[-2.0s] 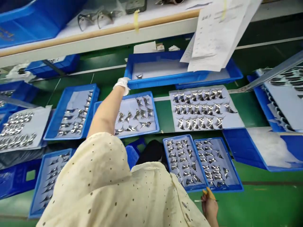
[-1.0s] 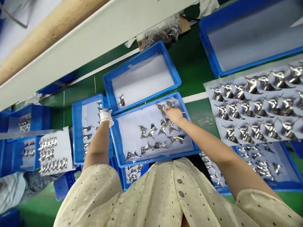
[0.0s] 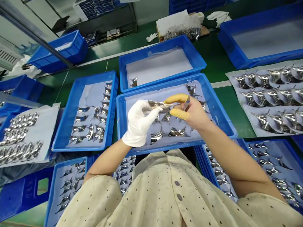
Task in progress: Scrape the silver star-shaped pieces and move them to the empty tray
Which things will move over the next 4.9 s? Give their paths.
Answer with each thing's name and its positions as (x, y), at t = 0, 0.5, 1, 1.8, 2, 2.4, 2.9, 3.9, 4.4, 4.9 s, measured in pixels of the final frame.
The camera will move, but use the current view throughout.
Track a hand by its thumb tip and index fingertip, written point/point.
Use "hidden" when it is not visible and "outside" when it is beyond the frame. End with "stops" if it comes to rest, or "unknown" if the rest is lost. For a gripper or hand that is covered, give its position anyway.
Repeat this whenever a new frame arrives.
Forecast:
thin pen-like scraper: (182, 104) (159, 123) (155, 128) (152, 129) (154, 123) (153, 131) (158, 116) (146, 111) (158, 111) (167, 111)
silver star-shaped piece: (159, 105) (144, 123) (141, 126) (133, 123) (138, 119) (144, 109) (146, 105) (135, 109) (106, 105) (85, 102)
left hand: (160, 109)/(152, 109) (150, 132)/(143, 128) (146, 138)/(141, 135) (124, 117)/(126, 120) (128, 110)/(131, 114) (137, 103)/(139, 110) (142, 108)/(144, 110) (122, 108)/(125, 110) unknown
right hand: (169, 109)/(167, 103) (144, 124)/(148, 121) (139, 127)/(143, 126) (140, 130)/(140, 124) (140, 126)/(141, 120) (148, 113)/(151, 120) (144, 116)/(147, 112) (140, 111)/(138, 111) unknown

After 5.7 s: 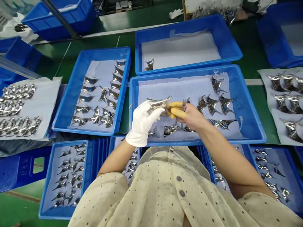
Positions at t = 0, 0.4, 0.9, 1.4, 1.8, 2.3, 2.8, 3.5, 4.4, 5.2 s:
thin pen-like scraper: (181, 108) (178, 115) (189, 110) (191, 114) (192, 118) (187, 117) (180, 107) hidden hidden (201, 110)
silver star-shaped piece: (159, 104) (165, 118) (164, 117) (165, 124) (167, 123) (166, 119) (163, 105) (160, 57) (159, 64) (159, 64)
silver star-shaped piece: (217, 84) (217, 84) (217, 84) (217, 84) (217, 84) (217, 84) (217, 84) (217, 84) (217, 85) (175, 108)
left hand: (164, 109)/(163, 106) (180, 128)/(175, 115) (181, 132)/(175, 119) (158, 112)/(164, 130) (168, 114)/(163, 128) (169, 111)/(166, 122) (170, 112)/(166, 106) (151, 92)/(153, 92) (159, 97)/(158, 94) (173, 112)/(171, 115)
right hand: (167, 110)/(167, 110) (164, 120)/(166, 118) (174, 113)/(167, 106) (174, 115)/(172, 112) (174, 115)/(176, 113) (169, 115)/(171, 112) (166, 110)/(165, 103) (166, 63)/(165, 62) (209, 86)/(223, 89) (183, 112)/(183, 101)

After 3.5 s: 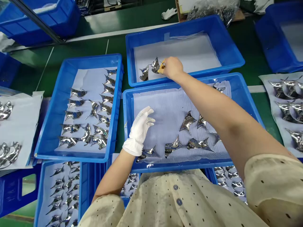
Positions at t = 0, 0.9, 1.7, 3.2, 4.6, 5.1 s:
thin pen-like scraper: hidden hidden (210, 142) (198, 158) (167, 145) (191, 131)
silver star-shaped piece: (156, 66) (155, 72) stops
silver star-shaped piece: (219, 89) (217, 94) (174, 127) (167, 137) (150, 114) (111, 98)
left hand: (148, 111)/(150, 108) (158, 119)/(156, 113) (175, 139)/(173, 141) (173, 158)/(166, 156) (149, 119)/(149, 122) unknown
right hand: (163, 72)/(161, 70) (210, 96)/(226, 100) (189, 145)/(187, 128) (180, 156)/(173, 147) (159, 141)/(152, 135) unknown

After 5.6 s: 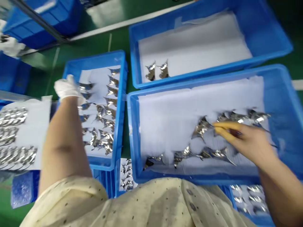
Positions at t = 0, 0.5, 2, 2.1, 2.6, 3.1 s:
thin pen-like scraper: (232, 132) hidden (227, 196) (226, 194) (222, 189) (198, 177)
silver star-shaped piece: (202, 128) (202, 125) (183, 176) (183, 176) (178, 176) (172, 162)
left hand: (91, 74)/(75, 81) (166, 150)/(163, 141) (188, 190)/(175, 175) (187, 192)/(173, 177) (172, 172)/(170, 170) (169, 167)/(174, 156)
right hand: (212, 132)/(207, 126) (201, 135)/(196, 130) (191, 188)/(188, 173) (190, 187)/(189, 172) (201, 189)/(187, 165) (180, 181)/(176, 167)

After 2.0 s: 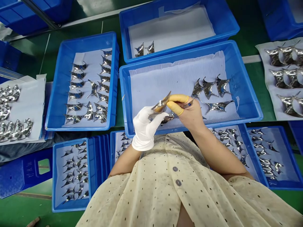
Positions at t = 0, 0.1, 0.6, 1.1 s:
thin pen-like scraper: (187, 104) (187, 104) (185, 102) (174, 111)
silver star-shaped piece: (161, 104) (161, 103) (158, 107) (155, 101)
left hand: (165, 114)/(158, 111) (164, 113)/(156, 112) (152, 97)/(154, 108) (150, 94)/(157, 99)
right hand: (165, 104)/(165, 102) (164, 104)/(166, 102) (170, 99)/(165, 100) (161, 115)/(159, 110)

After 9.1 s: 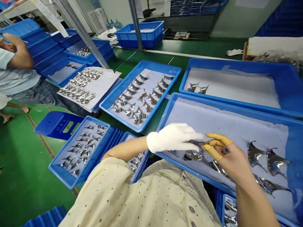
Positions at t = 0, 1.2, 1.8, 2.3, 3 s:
thin pen-like scraper: (223, 150) (229, 161) (238, 163) (231, 156) (208, 169)
silver star-shaped piece: (201, 143) (206, 148) (206, 153) (203, 151) (206, 137)
left hand: (196, 144)/(197, 135) (215, 164)/(204, 148) (215, 146)/(202, 146) (210, 140)/(199, 145) (200, 121)/(200, 132)
right hand: (203, 144)/(206, 135) (213, 149)/(205, 142) (218, 151)/(210, 145) (209, 144)/(211, 142) (207, 140)/(212, 147)

